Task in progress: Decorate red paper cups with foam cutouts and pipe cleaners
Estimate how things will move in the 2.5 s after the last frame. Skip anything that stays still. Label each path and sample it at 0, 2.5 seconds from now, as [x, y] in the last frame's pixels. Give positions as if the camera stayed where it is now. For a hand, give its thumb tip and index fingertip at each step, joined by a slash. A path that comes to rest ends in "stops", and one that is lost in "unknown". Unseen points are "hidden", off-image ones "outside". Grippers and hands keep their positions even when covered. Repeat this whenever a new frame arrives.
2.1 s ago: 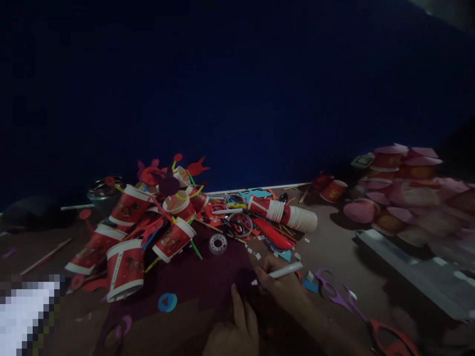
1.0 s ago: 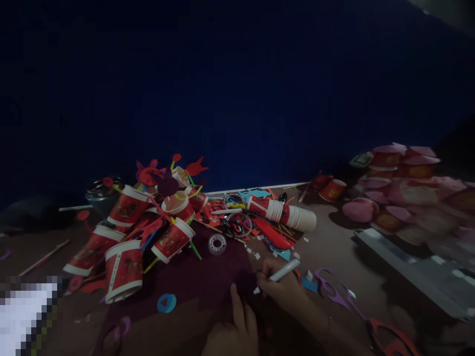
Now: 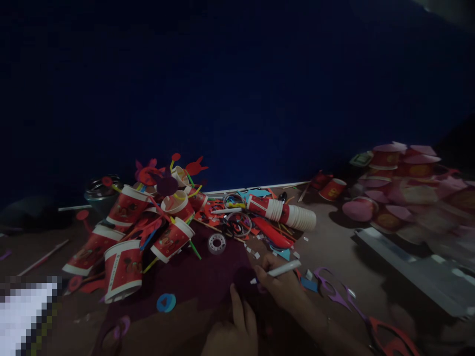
white marker pen: [277, 272] [270, 248]
left hand: [252, 318]/[242, 301] [242, 319]/[243, 299]
right hand: [256, 267]/[265, 276] [249, 248]/[260, 257]

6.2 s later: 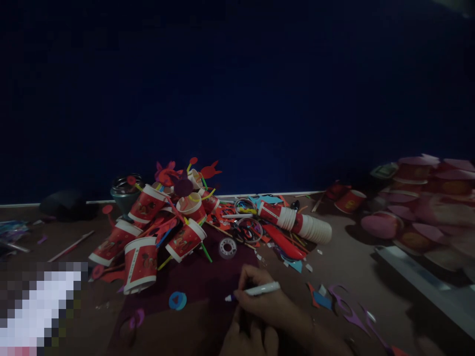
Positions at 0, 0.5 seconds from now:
white marker pen: [254, 292] [289, 275]
right hand: [238, 294]/[242, 293] [270, 257]/[278, 277]

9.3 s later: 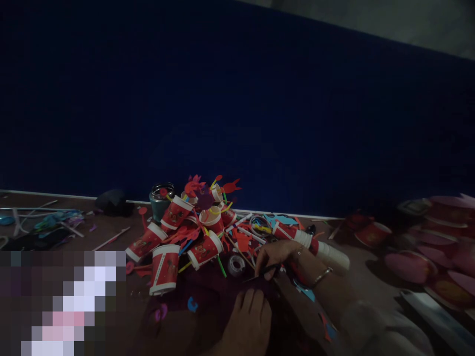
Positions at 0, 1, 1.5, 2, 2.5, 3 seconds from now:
dark purple foam sheet: [212, 296] [213, 291] [229, 263] [219, 250] stops
black-handled scissors: [264, 271] [262, 267] [269, 260] [263, 263] [243, 278] [242, 280]
left hand: [265, 315]/[266, 300] [261, 306]/[266, 296] [254, 289]/[260, 276] [236, 258]/[232, 260] [233, 266]/[226, 259] [232, 260]/[227, 258]
right hand: [266, 280]/[254, 276] [274, 276]/[256, 264] [257, 256]/[253, 252] [249, 265]/[252, 256] [231, 286]/[230, 264] [232, 281]/[235, 262]

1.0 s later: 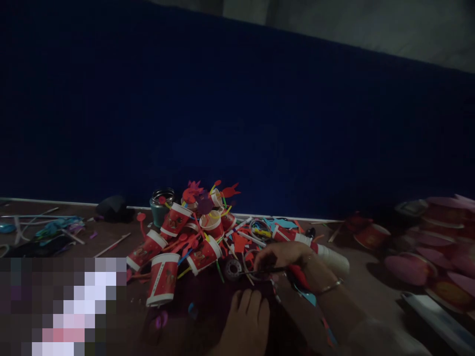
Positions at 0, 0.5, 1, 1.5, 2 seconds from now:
dark purple foam sheet: [213, 297] [229, 268] [219, 255] stops
black-handled scissors: [261, 271] [269, 264] [262, 267] [243, 283] [242, 285]
left hand: [262, 311]/[266, 300] [254, 293]/[259, 280] [236, 263]/[232, 265] [233, 271]/[226, 264] [232, 265]/[227, 263]
right hand: [273, 280]/[256, 268] [257, 261]/[253, 257] [248, 270]/[251, 260] [231, 291]/[230, 269] [232, 286]/[235, 267]

